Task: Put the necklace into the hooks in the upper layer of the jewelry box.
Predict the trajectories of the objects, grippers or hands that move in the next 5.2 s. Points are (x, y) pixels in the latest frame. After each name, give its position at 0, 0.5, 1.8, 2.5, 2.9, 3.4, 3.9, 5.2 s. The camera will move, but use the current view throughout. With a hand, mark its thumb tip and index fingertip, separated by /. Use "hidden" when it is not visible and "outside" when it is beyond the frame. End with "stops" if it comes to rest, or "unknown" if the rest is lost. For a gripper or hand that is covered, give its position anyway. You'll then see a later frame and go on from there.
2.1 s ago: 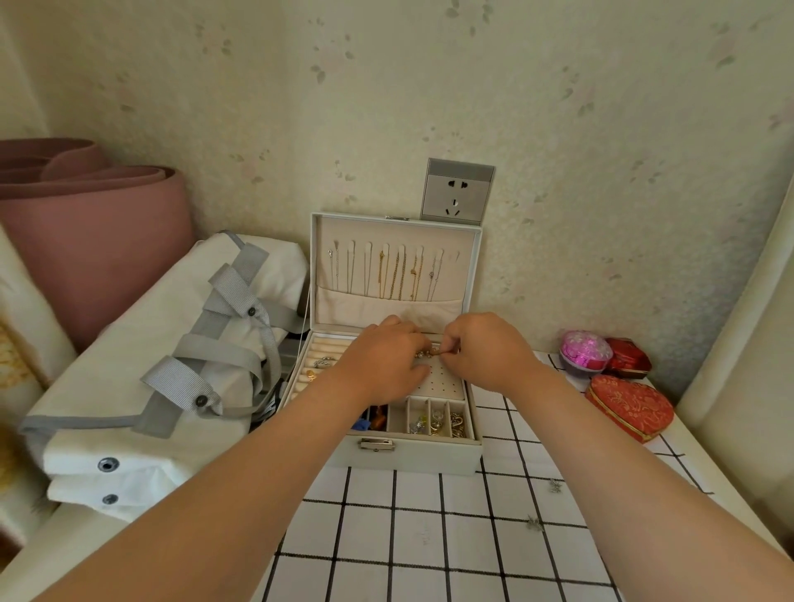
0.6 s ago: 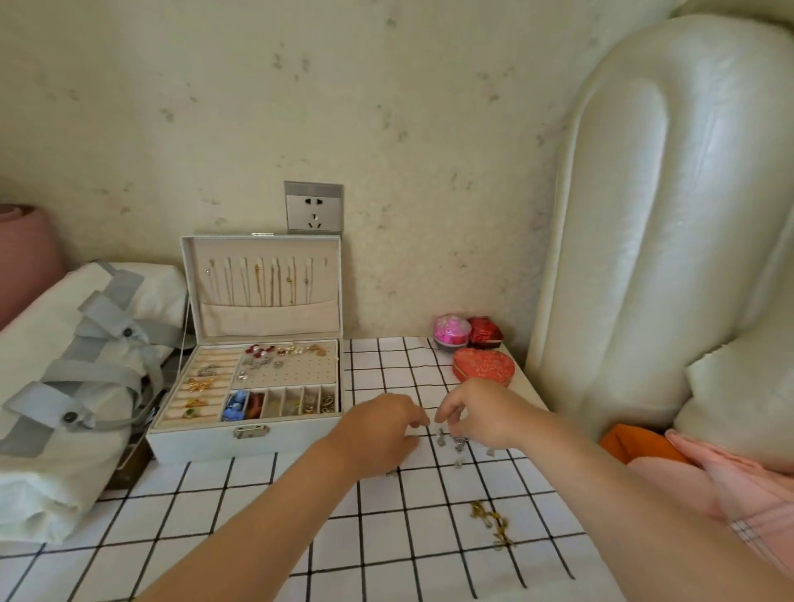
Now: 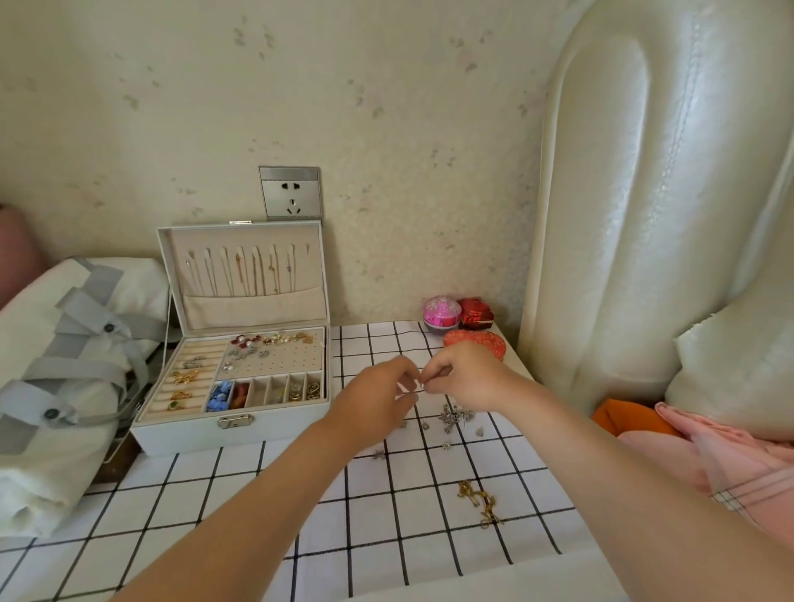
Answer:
small silver stud earring: (419, 385) (419, 370) (257, 344) (181, 344) (182, 331) (191, 330) (219, 362) (226, 367)
small silver stud earring: (404, 389) (408, 368) (227, 339) hidden hidden hidden hidden hidden
left hand: (415, 394)/(421, 378) (419, 373)/(423, 360) (229, 340)/(233, 331) (180, 324)/(198, 341) (187, 328)/(196, 325) (193, 331)/(201, 327) (210, 369)/(228, 368) (218, 360)/(235, 344)
right hand: (426, 387)/(418, 383) (418, 379)/(417, 360) (264, 348)/(263, 351) (192, 349)/(189, 336) (196, 328)/(187, 326) (205, 332)/(199, 324) (235, 361)/(230, 368) (259, 356)/(256, 360)

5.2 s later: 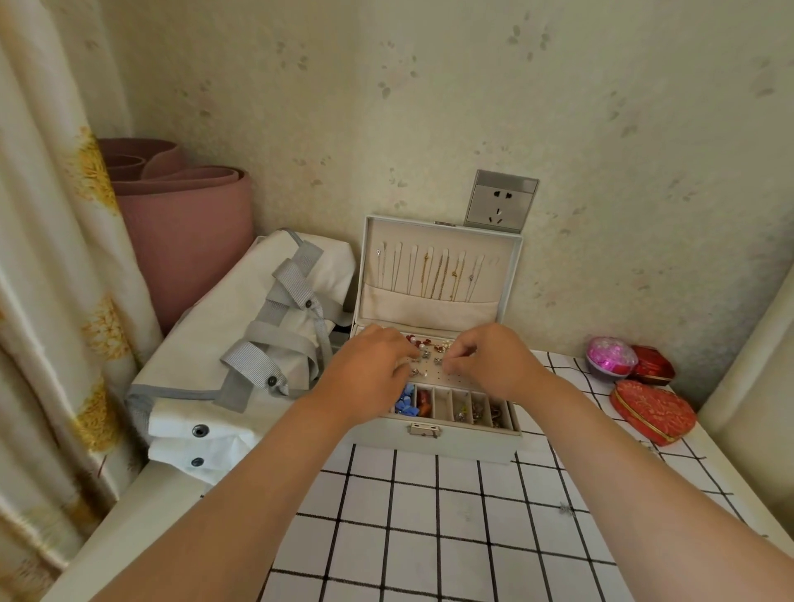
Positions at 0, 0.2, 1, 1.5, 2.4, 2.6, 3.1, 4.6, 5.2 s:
small silver stud earring: hidden (414, 329) (415, 322) (430, 360) (419, 370) (420, 370) hidden hidden hidden
left hand: (410, 361)/(423, 347) (411, 332)/(422, 315) (413, 316)/(422, 319) (427, 366)/(434, 362) (408, 371)/(424, 363) (410, 370)/(427, 363) (465, 392)/(475, 379) (621, 473)/(636, 464) (616, 469)/(626, 466)
right hand: (442, 365)/(443, 369) (430, 332)/(434, 325) (418, 328)/(417, 316) (432, 358)/(430, 360) (428, 368)/(418, 371) (429, 366)/(419, 369) (504, 382)/(495, 371) (653, 471)/(635, 468) (631, 478)/(618, 471)

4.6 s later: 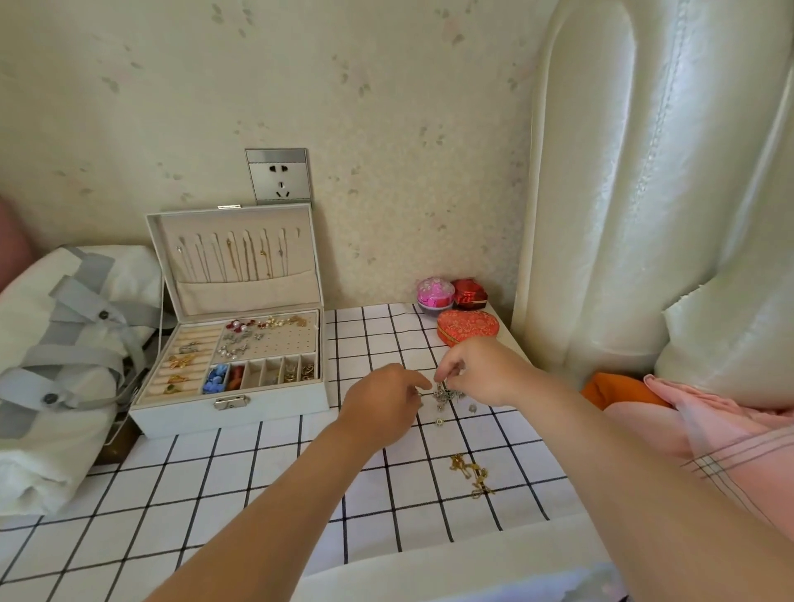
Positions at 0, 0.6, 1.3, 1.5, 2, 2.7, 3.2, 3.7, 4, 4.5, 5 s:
small silver stud earring: hidden (439, 400) (423, 369) (410, 360) (290, 344) (245, 342) (184, 321) (179, 312) (211, 327) (226, 352) (230, 347)
small silver stud earring: hidden hidden (414, 374) (400, 359) (324, 346) (208, 326) hidden hidden hidden hidden hidden
left hand: (418, 389)/(433, 378) (416, 386)/(428, 382) (418, 376)/(423, 363) (402, 361)/(408, 348) (308, 344)/(309, 343) (208, 328)/(210, 321) (198, 313)/(202, 312) (195, 312)/(199, 303) (198, 326)/(208, 321) (231, 363)/(244, 342) (239, 365)/(258, 343)
right hand: (446, 379)/(433, 381) (434, 391)/(427, 389) (426, 373)/(419, 368) (415, 358)/(407, 340) (300, 347)/(300, 341) (262, 346)/(257, 340) (209, 330)/(203, 312) (198, 329)/(195, 307) (230, 329)/(223, 325) (250, 348)/(251, 358) (262, 343)/(257, 335)

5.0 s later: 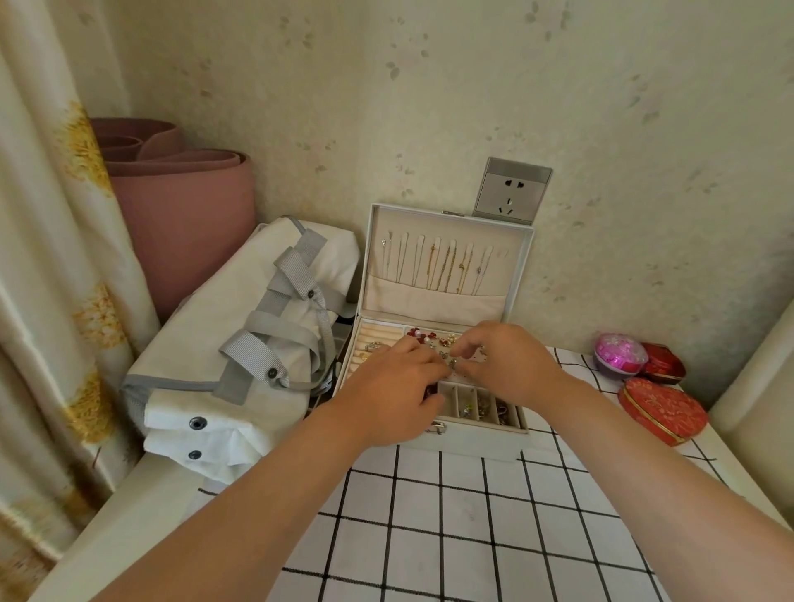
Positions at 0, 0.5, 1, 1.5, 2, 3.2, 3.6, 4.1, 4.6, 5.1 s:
small silver stud earring: hidden (440, 337) (430, 317) (460, 359) (452, 360) hidden hidden hidden hidden hidden
small silver stud earring: hidden hidden hidden hidden hidden (657, 524) (657, 524) (657, 524) (657, 472) (618, 432)
small silver stud earring: hidden hidden hidden hidden hidden (655, 504) (655, 504) (655, 513) (656, 521) (599, 418)
left hand: (444, 388)/(456, 366) (435, 346)/(447, 323) (432, 319)/(434, 324) (439, 358)/(446, 342) (450, 362)/(458, 359) (592, 430)/(600, 413) (631, 483)/(645, 472) (626, 492)/(638, 479) (674, 523)/(674, 515) (609, 426)/(619, 413)
right hand: (454, 366)/(449, 354) (453, 336)/(452, 335) (434, 323)/(434, 313) (460, 358)/(459, 361) (459, 360)/(457, 370) (614, 413)/(606, 407) (667, 489)/(643, 478) (651, 508)/(636, 499) (645, 462)/(644, 466) (608, 433)/(609, 432)

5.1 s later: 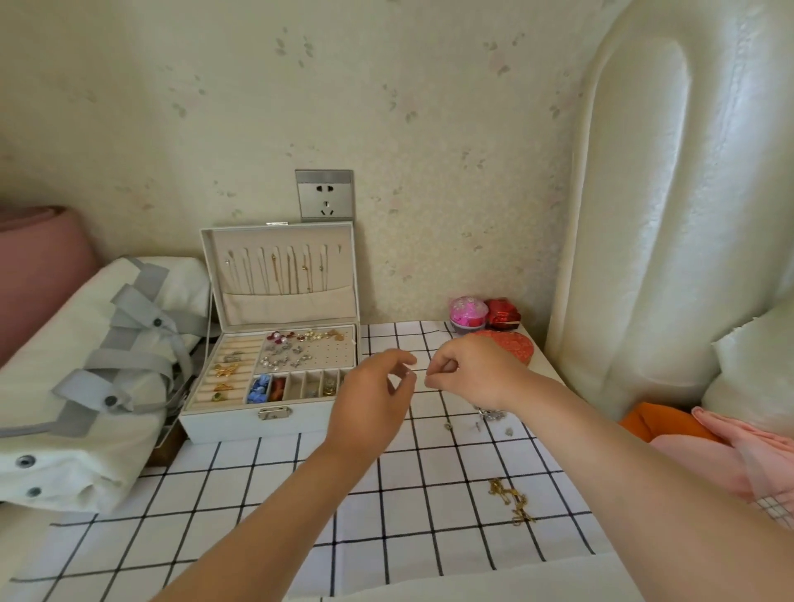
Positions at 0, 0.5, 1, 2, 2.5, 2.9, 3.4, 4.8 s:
small silver stud earring: (426, 376) (343, 351) (307, 324) (303, 335) (297, 339) (296, 340) hidden hidden
small silver stud earring: (412, 369) hidden hidden (286, 335) (275, 325) (281, 326) (284, 313) (307, 350)
left hand: (414, 373)/(420, 360) (336, 345)/(348, 344) (310, 324)/(310, 332) (284, 334)/(283, 334) (272, 320)/(270, 324) (277, 323)/(277, 325) (270, 309)/(271, 311) (294, 359)/(301, 349)
right hand: (423, 379)/(427, 378) (348, 346)/(340, 359) (316, 320)/(312, 322) (313, 334)/(310, 343) (312, 336)/(314, 350) (310, 339)/(313, 352) (291, 317)/(284, 305) (311, 346)/(305, 347)

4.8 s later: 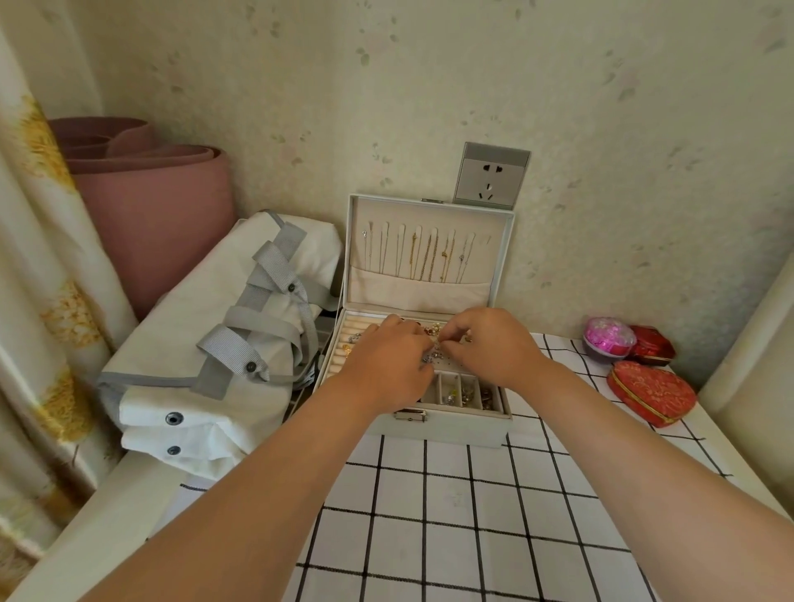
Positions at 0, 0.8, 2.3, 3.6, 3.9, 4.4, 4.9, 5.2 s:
small silver stud earring: hidden hidden (647, 419) (548, 388) (482, 353) (448, 342) hidden hidden
small silver stud earring: hidden hidden (647, 427) (526, 384) (451, 343) (423, 323) (425, 314) (432, 300)
left hand: (431, 357)/(433, 345) (511, 373)/(516, 355) (662, 433)/(656, 413) (520, 385)/(533, 373) (448, 348)/(454, 343) (421, 327)/(424, 324) (440, 319)/(431, 312) (438, 317)/(435, 296)
right hand: (445, 344)/(437, 343) (528, 363)/(522, 363) (644, 423)/(640, 418) (547, 395)/(545, 381) (483, 356)/(479, 351) (452, 346)/(443, 342) (428, 310)/(428, 311) (439, 301)/(438, 299)

